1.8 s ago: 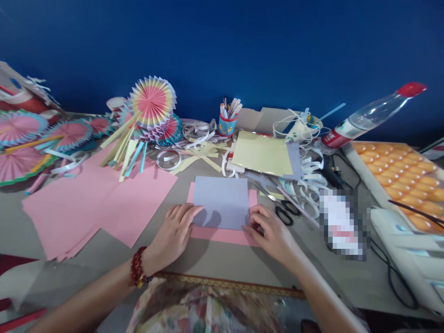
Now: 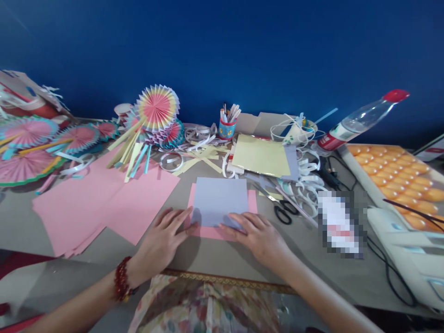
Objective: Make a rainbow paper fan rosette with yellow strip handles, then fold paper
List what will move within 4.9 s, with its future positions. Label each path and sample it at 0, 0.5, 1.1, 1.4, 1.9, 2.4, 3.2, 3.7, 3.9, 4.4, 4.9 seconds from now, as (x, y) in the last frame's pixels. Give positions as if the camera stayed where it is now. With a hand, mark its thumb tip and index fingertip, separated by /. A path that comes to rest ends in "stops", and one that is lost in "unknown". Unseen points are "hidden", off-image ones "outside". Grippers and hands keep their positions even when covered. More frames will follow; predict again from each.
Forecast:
lavender paper sheet: (221, 203) (220, 203) (221, 203) (220, 204) (222, 206) (245, 229) (242, 228) (242, 214) (232, 209) (241, 209) (228, 213)
small pink paper sheet: (215, 233) (215, 233) (215, 233) (215, 233) (190, 205) (203, 194) (196, 188) stops
left hand: (176, 233)/(198, 225) (175, 233)/(198, 225) (171, 234)/(194, 225) (170, 235)/(192, 226) (189, 240)/(194, 212) (186, 227)/(186, 200) (208, 247)/(216, 224) (208, 231)/(213, 223) (228, 239)/(230, 224) (220, 218)/(231, 208) (204, 232)/(209, 230)
right hand: (247, 231)/(223, 225) (240, 231)/(220, 227) (278, 246)/(248, 232) (277, 246)/(251, 233) (244, 234)/(237, 214) (268, 257)/(261, 236) (266, 255)/(258, 239) (258, 239)/(260, 242) (233, 244)/(233, 242) (252, 239)/(239, 241) (250, 239)/(240, 237)

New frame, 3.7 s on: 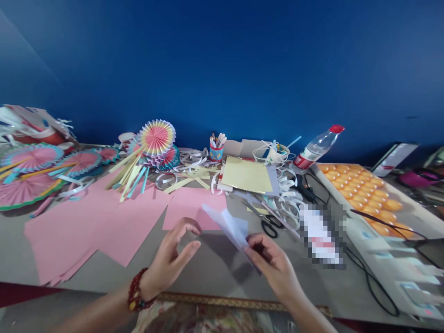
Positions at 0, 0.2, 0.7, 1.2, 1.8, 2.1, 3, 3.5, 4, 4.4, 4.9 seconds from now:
lavender paper sheet: (230, 228) (220, 222) (227, 220) (219, 228) stops
left hand: (199, 243)/(204, 236) (217, 249)/(218, 236) (209, 230)/(219, 221) (197, 249)/(201, 247) (199, 245)/(198, 248) stops
right hand: (244, 250)/(247, 253) (222, 255)/(222, 254) (237, 248)/(225, 249) (239, 253)/(230, 251) (237, 247)/(236, 253) (237, 242)/(243, 249) (235, 242)/(243, 246) (234, 243)/(243, 246) (234, 243)/(243, 246) (236, 243)/(244, 246) (238, 244)/(246, 247)

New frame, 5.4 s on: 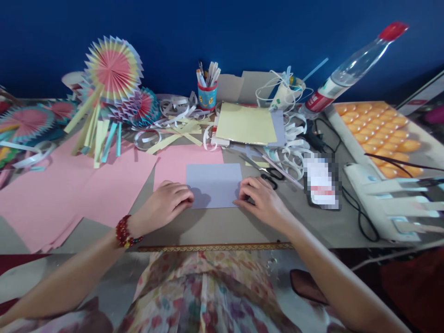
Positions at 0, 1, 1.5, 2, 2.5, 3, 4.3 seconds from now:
lavender paper sheet: (214, 186) (214, 183) (214, 185) (214, 186) (214, 187) (217, 184) (204, 182)
left hand: (192, 201)/(191, 205) (197, 210)/(216, 208) (190, 214)/(203, 209) (173, 222)/(191, 209) (174, 228)/(190, 210) (165, 210)/(173, 196) (187, 194)/(199, 187)
right hand: (235, 200)/(243, 201) (234, 206)/(218, 205) (235, 210)/(224, 207) (265, 212)/(243, 206) (241, 207)/(232, 198) (225, 205)/(228, 207) (235, 197)/(227, 197)

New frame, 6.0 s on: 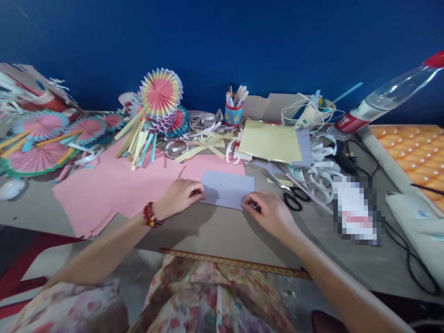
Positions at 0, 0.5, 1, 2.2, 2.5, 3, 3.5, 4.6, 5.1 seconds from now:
left hand: (206, 196)/(200, 198) (206, 196)/(201, 199) (207, 196)/(201, 199) (206, 197)/(201, 198) (206, 197)/(201, 199) (207, 197)/(201, 199) (206, 199)/(222, 200) (190, 208)/(203, 204) (212, 255)/(228, 210)
right hand: (244, 204)/(247, 207) (244, 205)/(247, 208) (244, 205)/(248, 208) (246, 207)/(250, 210) (246, 208)/(248, 209) (246, 209)/(247, 207) (248, 209)/(229, 204) (243, 213)/(230, 209) (249, 217)/(233, 210)

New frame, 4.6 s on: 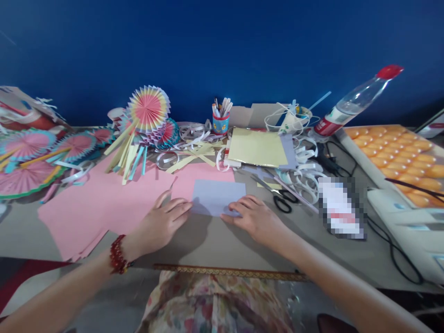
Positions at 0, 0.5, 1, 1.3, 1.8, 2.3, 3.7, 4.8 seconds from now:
lavender paper sheet: (219, 198) (219, 197) (221, 200) (220, 198) (219, 199) (219, 202) (223, 208) (223, 206)
left hand: (183, 219)/(197, 214) (208, 266)/(221, 218) (208, 268)/(222, 219) (204, 264)/(215, 217) (189, 243)/(196, 214) (193, 227)/(201, 216) (208, 222)/(209, 222) (204, 213)/(199, 215)
right hand: (236, 219)/(223, 217) (243, 223)/(227, 218) (266, 226)/(251, 215) (245, 229)/(237, 215) (239, 224)/(236, 215) (232, 220)/(235, 217) (245, 226)/(238, 227) (239, 213)/(241, 216)

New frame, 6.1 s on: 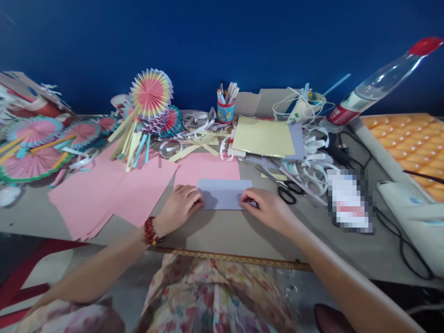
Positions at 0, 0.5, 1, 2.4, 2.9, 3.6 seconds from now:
left hand: (205, 203)/(200, 204) (205, 202)/(200, 204) (205, 202)/(200, 205) (202, 204)/(217, 203) (203, 207)/(222, 210) (208, 234)/(219, 207)
right hand: (243, 203)/(245, 206) (248, 202)/(247, 206) (252, 199)/(248, 204) (251, 207)/(233, 206) (243, 213)/(229, 210) (242, 214)/(230, 210)

